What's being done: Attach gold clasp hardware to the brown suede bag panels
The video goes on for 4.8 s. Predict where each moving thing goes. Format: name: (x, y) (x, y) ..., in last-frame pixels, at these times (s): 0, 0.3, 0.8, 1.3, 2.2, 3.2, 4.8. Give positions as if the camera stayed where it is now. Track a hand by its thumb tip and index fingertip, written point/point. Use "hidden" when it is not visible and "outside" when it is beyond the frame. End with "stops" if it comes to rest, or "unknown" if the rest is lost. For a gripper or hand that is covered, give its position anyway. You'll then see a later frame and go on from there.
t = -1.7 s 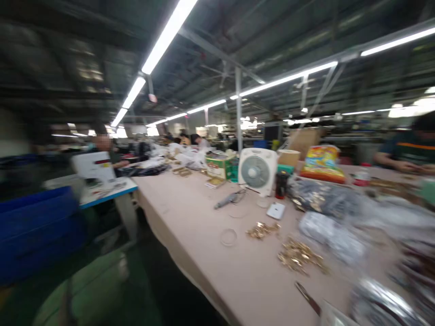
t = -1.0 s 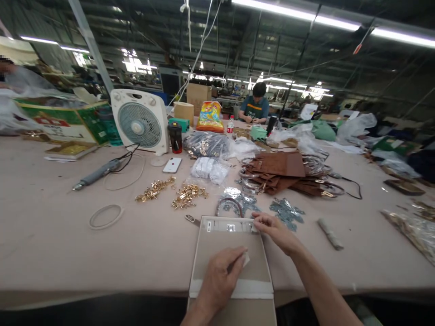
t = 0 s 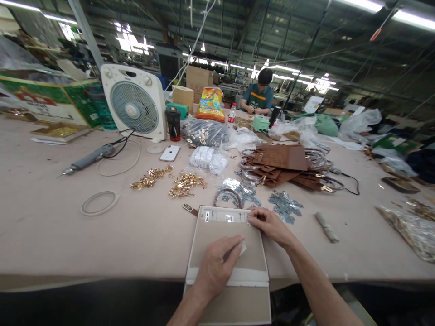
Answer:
beige bag panel with brown handle: (228, 268) (229, 267) (231, 268) (231, 268) (231, 263) (225, 263) (221, 288)
small strip of white tape: (242, 248) (242, 247) (239, 248) (239, 254) (240, 270) (224, 252) hidden
left hand: (241, 248)/(246, 239) (241, 247)/(247, 238) (237, 248)/(235, 221) (237, 258)/(238, 224) (237, 276)/(233, 291) (224, 248)/(225, 260) unknown
right hand: (249, 218)/(250, 222) (248, 219)/(247, 207) (260, 212)/(258, 207) (241, 250)/(237, 251) (242, 270)/(245, 278) (228, 215)/(227, 218) unknown

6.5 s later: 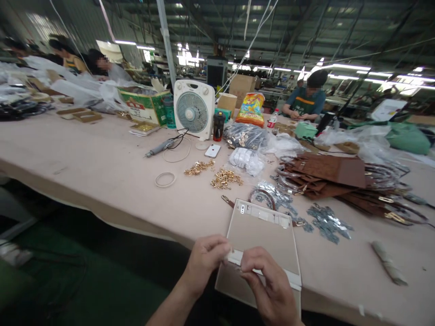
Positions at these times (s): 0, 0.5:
small strip of white tape: (232, 257) (229, 247)
right hand: (249, 267)/(246, 273) (244, 203)/(244, 206)

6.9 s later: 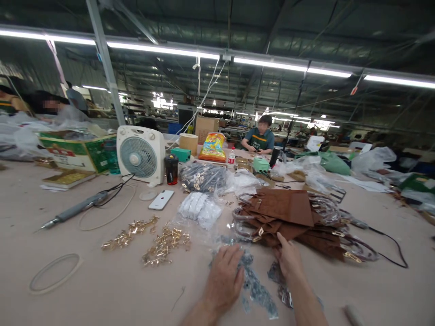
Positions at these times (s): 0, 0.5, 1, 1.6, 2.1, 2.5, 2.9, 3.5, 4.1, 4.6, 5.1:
pile of silver metal plates: (248, 272) (250, 276) (256, 280) (249, 274) (253, 278) (251, 275) (254, 279) (262, 283) (253, 271) (260, 272) (260, 272)
second pile of silver metal plates: (282, 283) (282, 283) (289, 283) (290, 285) (290, 285) (290, 285) (290, 285) (293, 281) (296, 291) stops
stack of brown suede panels: (292, 222) (289, 211) (294, 213) (295, 216) (293, 218) (292, 219) (292, 217) (290, 214) (287, 218) (281, 223) (281, 223)
brown suede bag panel with handle: (284, 206) (277, 198) (279, 199) (279, 200) (278, 202) (278, 201) (278, 200) (279, 200) (277, 202) (276, 201) (280, 199)
left hand: (238, 269)/(244, 252) (254, 253)/(249, 232) (283, 260)/(280, 243) (259, 250)/(254, 229) (247, 265)/(241, 240) (239, 259)/(227, 236) (254, 254)/(245, 233) (278, 271)/(274, 250) (276, 304)/(279, 273) unknown
right hand: (276, 232)/(277, 234) (289, 219)/(289, 220) (297, 221)/(297, 221) (296, 224)/(297, 223) (296, 231)/(297, 231) (296, 230)/(297, 230) (296, 230)/(297, 230) (297, 228)/(297, 229) (299, 233)/(298, 234) (296, 212)/(309, 211) (296, 191)/(301, 195)

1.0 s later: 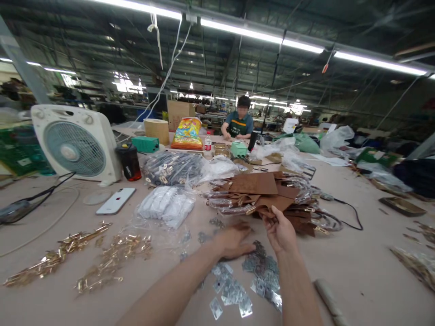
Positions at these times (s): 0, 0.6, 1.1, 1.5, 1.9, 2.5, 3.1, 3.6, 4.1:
pile of silver metal plates: (228, 279) (218, 276) (221, 283) (219, 279) (224, 281) (232, 283) (223, 272) (232, 270) (232, 270)
second pile of silver metal plates: (264, 272) (263, 277) (263, 277) (263, 277) (263, 277) (266, 273) (268, 288) stops
stack of brown suede panels: (266, 198) (268, 202) (266, 203) (266, 204) (266, 202) (263, 200) (261, 204) (255, 210) (255, 210)
left hand: (256, 250)/(254, 231) (230, 244)/(227, 221) (215, 267)/(210, 237) (206, 262)/(195, 235) (224, 251)/(216, 227) (250, 266)/(247, 241) (248, 304)/(251, 267) unknown
right hand: (270, 207)/(270, 207) (270, 210)/(270, 208) (270, 217)/(271, 216) (270, 216)/(271, 215) (270, 215)/(271, 215) (270, 214)/(270, 214) (273, 219)/(272, 219) (270, 196)/(283, 194) (268, 174)/(273, 178)

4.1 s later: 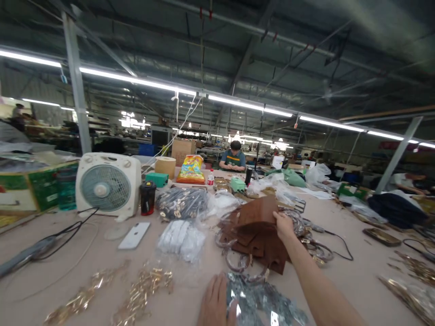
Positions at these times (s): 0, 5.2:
left hand: (232, 296)/(231, 276) outside

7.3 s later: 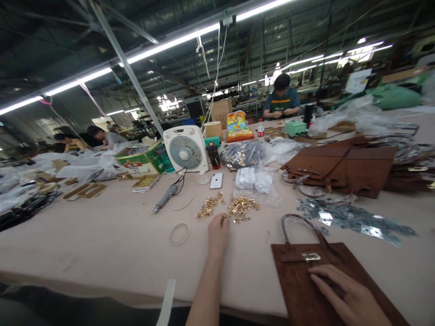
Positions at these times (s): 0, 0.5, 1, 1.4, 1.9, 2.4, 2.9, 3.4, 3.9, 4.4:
brown suede bag panel with handle: (326, 285) (337, 305) (319, 280) (339, 303) (330, 309) (333, 311) (338, 316) outside (338, 323) (339, 320)
small gold clasp: (226, 217) (224, 214) (222, 214) (270, 231) (334, 257) (338, 260) (334, 259) (346, 263) (342, 258) (341, 254)
left hand: (226, 218)/(228, 216) (226, 213)/(224, 210) (220, 214)/(221, 212) (271, 235)/(269, 232) (339, 271)/(350, 276) (342, 275)/(338, 257) (337, 271)/(336, 259) (320, 270)/(305, 243) (288, 252)/(287, 257) (283, 244)/(283, 241)
right hand: (312, 280)/(310, 273) (316, 274)/(311, 277) (315, 286)/(310, 275) (328, 267)/(315, 263) (345, 265)/(335, 257) (345, 263)/(338, 263) (343, 265)/(335, 262) (351, 267)/(348, 263) (343, 264)/(340, 260) (345, 259)/(342, 256)

